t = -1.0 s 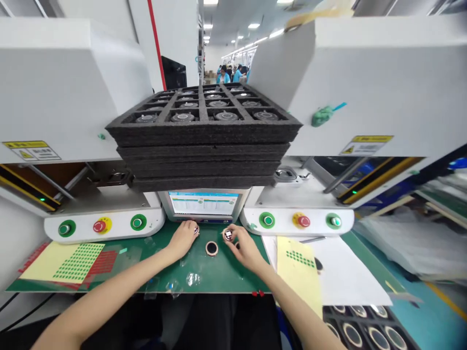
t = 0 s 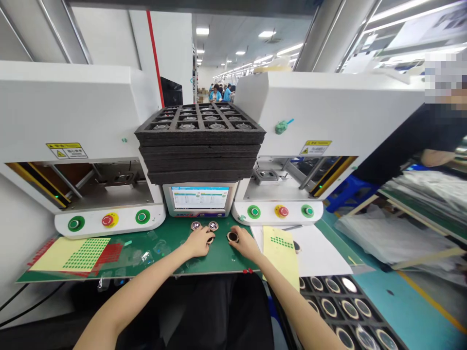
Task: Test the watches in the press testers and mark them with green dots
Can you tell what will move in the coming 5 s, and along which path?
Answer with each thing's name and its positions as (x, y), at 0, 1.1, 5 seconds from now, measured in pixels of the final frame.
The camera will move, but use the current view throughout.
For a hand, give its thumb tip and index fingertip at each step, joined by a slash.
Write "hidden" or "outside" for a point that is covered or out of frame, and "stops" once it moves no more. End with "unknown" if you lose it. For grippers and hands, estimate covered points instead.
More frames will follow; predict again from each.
rose-gold watch case: (210, 239) (232, 260) hidden
left hand: (214, 245)/(214, 237) (237, 280)/(240, 240) unknown

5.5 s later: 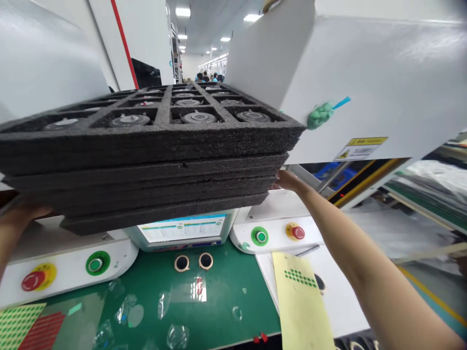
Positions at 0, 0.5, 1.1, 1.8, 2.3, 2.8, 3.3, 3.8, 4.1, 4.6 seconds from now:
yellow sheet of green dot stickers: (301, 301) (301, 301) (301, 301) (298, 294) outside outside outside outside outside outside
right hand: (265, 170)/(266, 168) (228, 234)/(235, 242) (185, 250)/(192, 247) (323, 327)/(315, 328) unknown

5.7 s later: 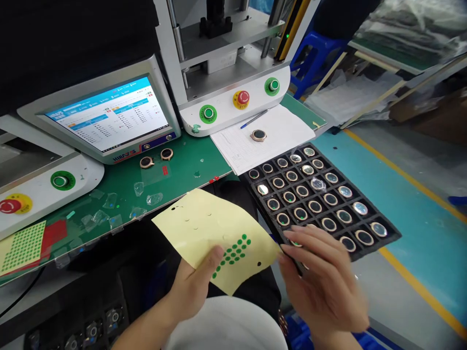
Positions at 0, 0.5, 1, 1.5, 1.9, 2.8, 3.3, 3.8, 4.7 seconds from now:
yellow sheet of green dot stickers: (215, 238) (204, 238) (203, 234) (203, 229) (216, 219) (229, 202) (226, 216) (217, 226) (231, 219)
left hand: (219, 242)/(217, 221) (226, 262)/(227, 237) (213, 276)/(208, 245) (219, 251)/(201, 224) (229, 221)/(212, 207) (241, 199)/(227, 195) (236, 217)/(232, 207) (232, 228)/(234, 219) (238, 230)/(221, 251)
right hand: (275, 249)/(282, 247) (257, 251)/(254, 256) (257, 256)/(250, 260) (254, 253)/(250, 255) (285, 219)/(280, 220) (281, 175)/(281, 177) (253, 227)/(252, 229) (248, 240)/(244, 243) (246, 261)/(238, 259)

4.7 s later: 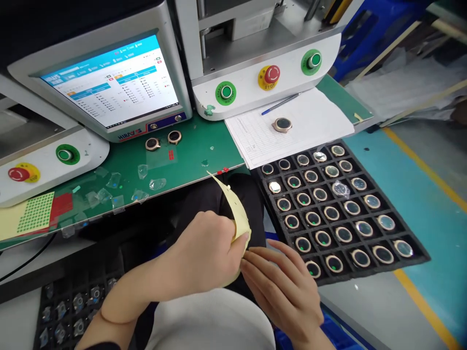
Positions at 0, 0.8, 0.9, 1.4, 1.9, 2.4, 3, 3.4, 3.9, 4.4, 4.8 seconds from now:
yellow sheet of green dot stickers: (236, 219) (239, 241) (239, 241) (230, 230) (227, 213) (227, 213) (223, 230) (224, 232) (222, 217) (225, 219) (228, 229)
left hand: (243, 232)/(220, 255) (248, 238)/(222, 261) (248, 237)/(221, 260) (237, 224)/(212, 244) (229, 213)/(219, 234) (227, 201)/(234, 209) (237, 250)/(239, 219) (235, 243)/(242, 223) (245, 252)/(260, 235) (240, 240)/(253, 239) (234, 231)/(241, 223)
right hand: (247, 268)/(239, 264) (249, 274)/(245, 277) (248, 271)/(244, 274) (272, 220)/(273, 225) (283, 159)/(283, 162) (285, 170)/(285, 178) (260, 251)/(261, 245) (263, 248)/(261, 252) (264, 252)/(266, 259) (263, 250)/(258, 255) (285, 254)/(279, 261)

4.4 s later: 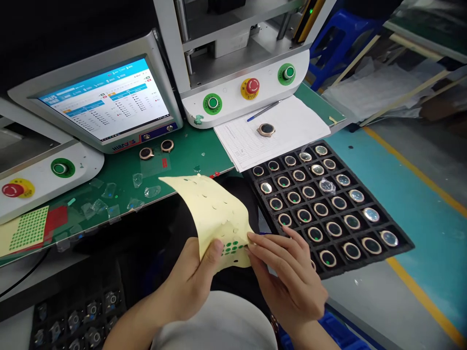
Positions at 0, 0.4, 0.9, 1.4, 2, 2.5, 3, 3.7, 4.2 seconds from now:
yellow sheet of green dot stickers: (215, 220) (218, 228) (221, 214) (222, 204) (213, 223) (211, 220) (214, 217) (226, 221) (234, 221)
left hand: (227, 237)/(242, 237) (222, 229)/(231, 223) (226, 215)/(224, 214) (228, 202)/(227, 211) (229, 238)/(238, 250) (230, 247)/(242, 254) (231, 237)/(237, 240) (238, 228)/(236, 233) (240, 225)/(241, 241)
right hand: (252, 246)/(246, 251) (271, 248)/(265, 254) (297, 155)/(296, 157) (294, 151)/(294, 153) (249, 242)/(245, 245) (248, 248)/(246, 251) (251, 247)/(247, 251) (297, 171)/(296, 172) (299, 163)/(298, 164)

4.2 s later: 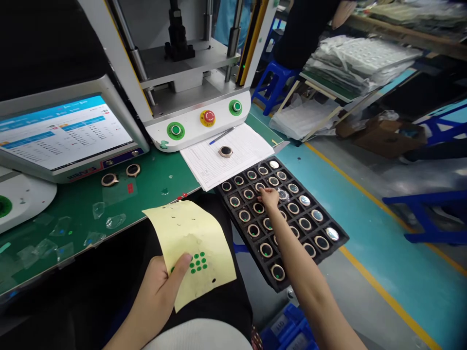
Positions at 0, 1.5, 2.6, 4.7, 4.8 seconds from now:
yellow sheet of green dot stickers: (194, 248) (185, 318) (198, 277) (191, 272) (187, 267)
left hand: (198, 252)/(203, 267) (192, 293)/(180, 319) (188, 286)/(200, 311) (180, 276)/(196, 283) (177, 271)/(193, 276)
right hand: (257, 180)/(257, 181) (217, 277)/(229, 235) (217, 291)/(211, 299) unknown

